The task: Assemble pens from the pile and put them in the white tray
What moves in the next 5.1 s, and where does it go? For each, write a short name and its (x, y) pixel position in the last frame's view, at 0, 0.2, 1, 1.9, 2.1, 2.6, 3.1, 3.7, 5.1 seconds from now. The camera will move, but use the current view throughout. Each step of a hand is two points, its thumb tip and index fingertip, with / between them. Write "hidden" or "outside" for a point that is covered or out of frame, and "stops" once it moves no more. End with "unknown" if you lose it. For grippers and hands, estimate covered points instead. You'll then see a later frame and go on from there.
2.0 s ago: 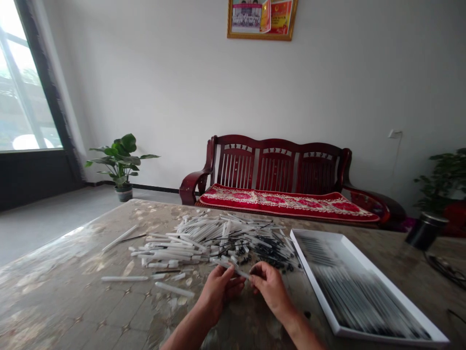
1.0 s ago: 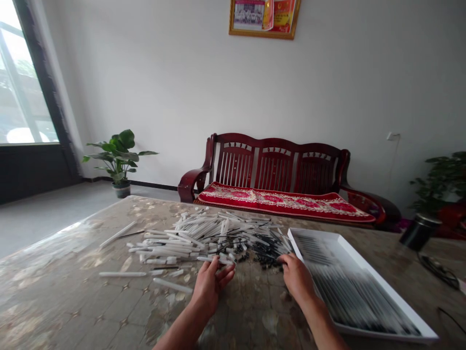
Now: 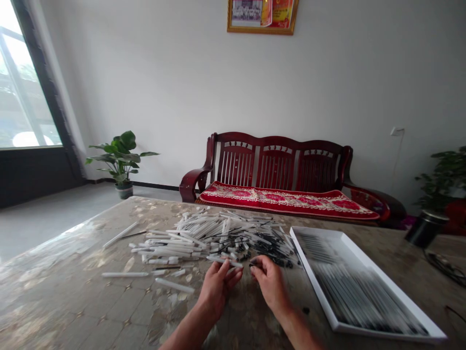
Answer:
translucent white pen: (226, 262) (227, 263) (231, 263) (231, 262) (231, 262) (232, 264) (233, 264) (235, 265) (266, 247)
left hand: (231, 260)/(228, 261) (233, 260)/(230, 261) (237, 261)/(233, 263) (236, 260)/(234, 263) (235, 260)/(233, 262) (239, 261)/(235, 265) (238, 261)/(234, 265) (239, 263)/(235, 264) (242, 235)/(245, 236)
right hand: (250, 267)/(248, 265) (247, 269)/(248, 266) (250, 272)/(244, 264) (250, 263)/(250, 277) (248, 266)/(247, 272) (251, 262)/(251, 279) (246, 266)/(247, 277) (248, 262)/(246, 284) (272, 250)/(268, 253)

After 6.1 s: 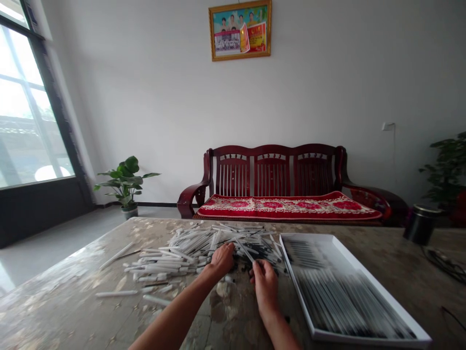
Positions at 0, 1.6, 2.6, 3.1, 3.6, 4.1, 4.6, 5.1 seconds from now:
translucent white pen: (248, 255) (244, 258) (228, 270) (231, 275) (239, 268) (311, 246) (352, 295) hidden
left hand: (229, 255)/(234, 253) (219, 247)/(220, 243) (213, 259)/(210, 263) (213, 259)/(212, 261) (211, 258)/(212, 255) (214, 262)/(214, 258) (209, 262)/(210, 258) (214, 269)/(219, 267)
right hand: (255, 261)/(253, 264) (250, 263)/(249, 266) (239, 276)/(236, 272) (238, 279)/(237, 288) (255, 279)/(256, 282) (318, 265)/(320, 270) (372, 308)/(370, 312) (286, 273)/(286, 275)

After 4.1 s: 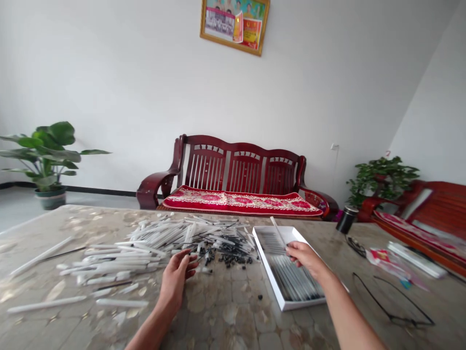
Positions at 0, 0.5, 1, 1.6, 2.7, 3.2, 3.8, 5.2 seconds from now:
translucent white pen: (280, 236) (305, 272) hidden hidden hidden hidden hidden hidden
translucent white pen: hidden hidden hidden hidden hidden (189, 261) (198, 266) (199, 262)
left hand: (192, 254)/(190, 252) (186, 255)/(184, 251) (190, 262)/(195, 260) (197, 268)/(202, 268) (194, 252)/(196, 255) (191, 255)/(191, 257) (204, 261)/(202, 264) (204, 259)/(203, 258)
right hand: (285, 252)/(286, 255) (317, 280)/(315, 283) (259, 260)/(258, 262) (229, 244)/(232, 238) (240, 256)/(238, 254) (241, 251)/(236, 251) (222, 256)/(224, 256) (241, 284)/(237, 282)

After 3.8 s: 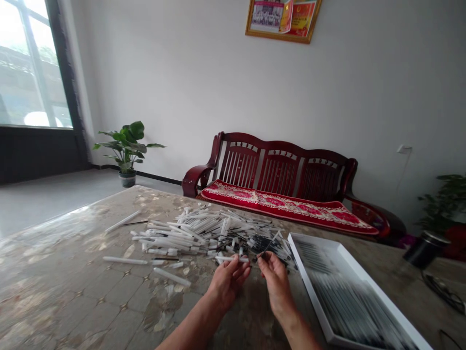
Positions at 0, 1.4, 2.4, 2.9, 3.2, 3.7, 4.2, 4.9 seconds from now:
left hand: (239, 256)/(237, 258) (240, 255)/(239, 253) (248, 261)/(242, 261) (247, 259)/(242, 259) (249, 261)/(243, 261) (250, 261)/(244, 262) stops
right hand: (259, 256)/(260, 257) (275, 291)/(271, 287) (261, 270)/(255, 269) (259, 266)/(255, 266) (259, 262)/(256, 275) (259, 261)/(257, 276) (256, 263)/(255, 275) (253, 263)/(255, 280)

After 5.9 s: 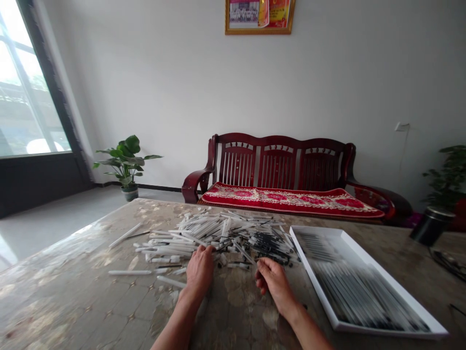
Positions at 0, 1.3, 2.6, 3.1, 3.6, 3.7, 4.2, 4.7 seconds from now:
translucent white pen: (246, 257) (247, 254) (245, 264) (270, 239) (362, 276) (368, 284) hidden hidden
left hand: (210, 256)/(215, 252) (231, 250)/(229, 248) (234, 254)/(233, 252) (246, 263)/(243, 254) (245, 266)/(245, 262) (246, 266)/(245, 262) (230, 253)/(233, 257) (211, 248)/(215, 245)
right hand: (257, 261)/(255, 269) (264, 258)/(259, 257) (256, 270)/(257, 281) (276, 252)/(277, 258) (366, 278)/(366, 286) (383, 290)/(382, 298) (379, 293)/(377, 302) (251, 261)/(245, 259)

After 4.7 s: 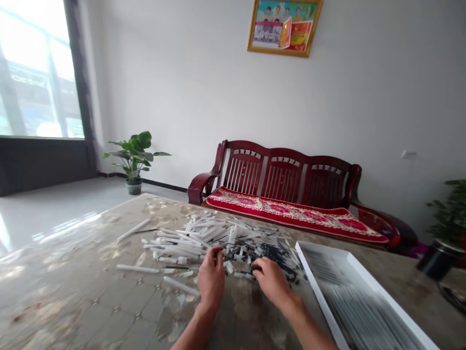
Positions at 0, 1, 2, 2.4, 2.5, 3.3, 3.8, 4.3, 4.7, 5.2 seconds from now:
translucent white pen: hidden hidden (225, 256) (225, 255) (226, 256) (225, 256) (228, 259) (236, 263) (239, 265) (240, 266)
left hand: (219, 253)/(222, 250) (211, 250)/(213, 247) (233, 250)/(233, 257) (229, 252)/(229, 255) (229, 254)/(230, 256) (231, 255)/(231, 256) (234, 256)/(233, 258) (243, 260)/(239, 262) (245, 264)/(242, 263) (247, 265)/(244, 264)
right hand: (257, 271)/(251, 269) (241, 256)/(234, 259) (258, 264)/(248, 267) (258, 257)/(251, 255) (259, 260)/(252, 256) (275, 251)/(270, 241) (273, 273)/(265, 267) (268, 270)/(264, 270) (263, 264)/(262, 264) (262, 265)/(261, 265)

